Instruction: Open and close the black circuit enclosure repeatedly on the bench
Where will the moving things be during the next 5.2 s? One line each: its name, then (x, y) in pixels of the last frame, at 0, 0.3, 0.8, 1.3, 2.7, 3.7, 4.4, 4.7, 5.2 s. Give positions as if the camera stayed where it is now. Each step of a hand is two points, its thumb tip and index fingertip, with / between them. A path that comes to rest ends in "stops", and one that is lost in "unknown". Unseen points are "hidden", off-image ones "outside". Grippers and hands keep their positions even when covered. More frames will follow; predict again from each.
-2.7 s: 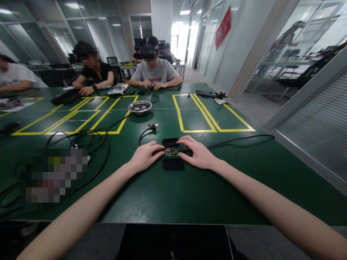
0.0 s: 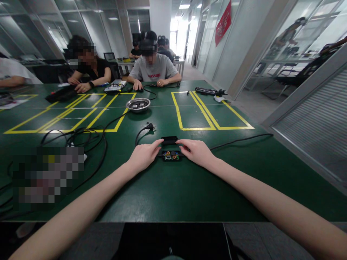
black plastic enclosure lid: (169, 140) (169, 140) (171, 146) (173, 148) (173, 154) (172, 155) (170, 152) (168, 152) (172, 152)
left hand: (159, 148)/(161, 141) (160, 148)/(162, 142) (167, 163)/(166, 153) (166, 163)/(165, 144) (168, 161)/(166, 155) (172, 161)/(171, 152) (171, 154)/(169, 157) (171, 156)/(168, 152) (171, 160)/(168, 153)
right hand: (181, 147)/(175, 144) (180, 145)/(173, 139) (180, 148)/(178, 150) (180, 148)/(173, 145) (180, 162)/(171, 153) (173, 161)/(172, 153) (177, 160)/(169, 153) (176, 159)/(172, 154) (175, 160)/(173, 153)

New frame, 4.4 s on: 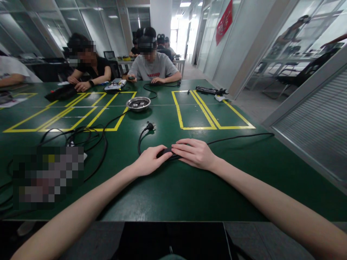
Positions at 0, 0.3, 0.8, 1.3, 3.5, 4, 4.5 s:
black plastic enclosure base: (172, 157) (170, 155) (173, 156) (173, 158) hidden hidden (236, 128)
black plastic enclosure lid: (170, 152) (169, 151) (173, 151) (173, 154) hidden hidden (241, 122)
left hand: (172, 153)/(169, 157) (172, 155)/(168, 151) (172, 159)/(169, 152) (172, 159)/(170, 152) (161, 151)/(165, 141) (161, 152)/(165, 143) (161, 151)/(165, 146)

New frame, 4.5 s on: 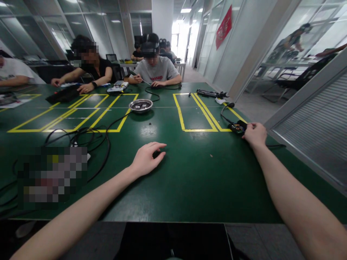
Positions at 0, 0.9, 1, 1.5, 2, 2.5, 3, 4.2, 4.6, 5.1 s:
green circuit board with black power cord: (239, 128) (230, 127) (229, 127) (176, 166) (179, 159) (178, 158) (177, 161) (175, 156) (173, 151) (173, 151)
black plastic enclosure base: (236, 130) (226, 130) (225, 129) (173, 169) (176, 170) (178, 173) (178, 174) (177, 168) (175, 164) (175, 163)
black plastic enclosure lid: (242, 124) (234, 126) (233, 126) (166, 162) (171, 156) (172, 151) (172, 151) (172, 146) (171, 142) (172, 141)
left hand: (163, 153)/(167, 147) (164, 152)/(167, 152) (164, 152)/(167, 151) (175, 172)/(172, 162) (173, 175)/(176, 154) (173, 177)/(176, 152) (169, 169)/(172, 157) (164, 155)/(165, 156) (164, 151)/(164, 152) (164, 149)/(165, 152)

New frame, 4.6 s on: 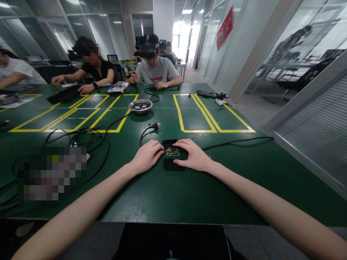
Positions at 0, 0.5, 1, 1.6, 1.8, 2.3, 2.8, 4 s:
green circuit board with black power cord: (172, 152) (172, 151) (172, 151) (171, 149) (171, 148) (173, 160) (174, 157) (173, 156)
left hand: (163, 151)/(163, 153) (163, 150)/(164, 153) (163, 150)/(164, 151) (162, 148)/(163, 149) (160, 147)/(161, 149) (157, 152)/(152, 160) (161, 151)/(154, 160) (162, 151)/(155, 159)
right hand: (174, 161)/(171, 148) (173, 162)/(170, 146) (173, 162)/(170, 142) (182, 149)/(182, 145) (186, 147)/(187, 149) (187, 150)/(193, 158) (187, 148)/(197, 156) (181, 148)/(184, 153)

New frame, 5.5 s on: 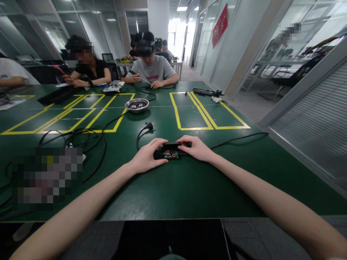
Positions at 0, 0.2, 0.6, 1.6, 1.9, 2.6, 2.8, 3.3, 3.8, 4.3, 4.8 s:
black plastic enclosure lid: (171, 146) (171, 145) (171, 147) (173, 150) (172, 152) (172, 151) (172, 151) (171, 152) (172, 153) (170, 151) (170, 150)
left hand: (167, 160)/(169, 142) (166, 160)/(168, 138) (166, 161)/(169, 144) (165, 161)/(167, 149) (165, 161)/(166, 150) (166, 158)/(165, 151) (166, 157)/(166, 151) (169, 159)/(170, 151) (171, 160)/(171, 149) (169, 154)/(169, 150) (168, 157)/(167, 150)
right hand: (178, 147)/(174, 143) (177, 147)/(174, 145) (178, 149)/(175, 147) (179, 156)/(178, 152) (178, 159)/(177, 153) (179, 160)/(175, 152) (179, 159)/(171, 150) (173, 159)/(170, 152) (172, 159)/(171, 152) (176, 155)/(169, 147) (173, 157)/(171, 151)

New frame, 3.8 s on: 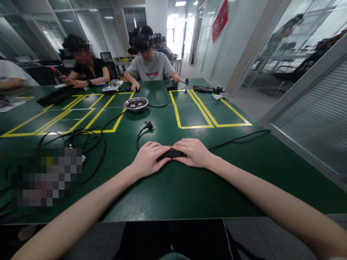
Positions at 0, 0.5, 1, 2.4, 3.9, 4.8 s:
black plastic enclosure base: (172, 157) (171, 154) (170, 154) (236, 113) (229, 121) (228, 123)
black plastic enclosure lid: (172, 152) (171, 150) (170, 150) (236, 109) (230, 117) (234, 118)
left hand: (171, 159)/(171, 148) (170, 153)/(169, 149) (168, 157)/(167, 149) (164, 154)/(168, 139) (165, 157)/(169, 149) (165, 158)/(169, 154)
right hand: (172, 158)/(171, 151) (176, 154)/(169, 147) (173, 156)/(171, 150) (232, 112)/(236, 106) (229, 122)/(232, 118) (227, 122)/(232, 118)

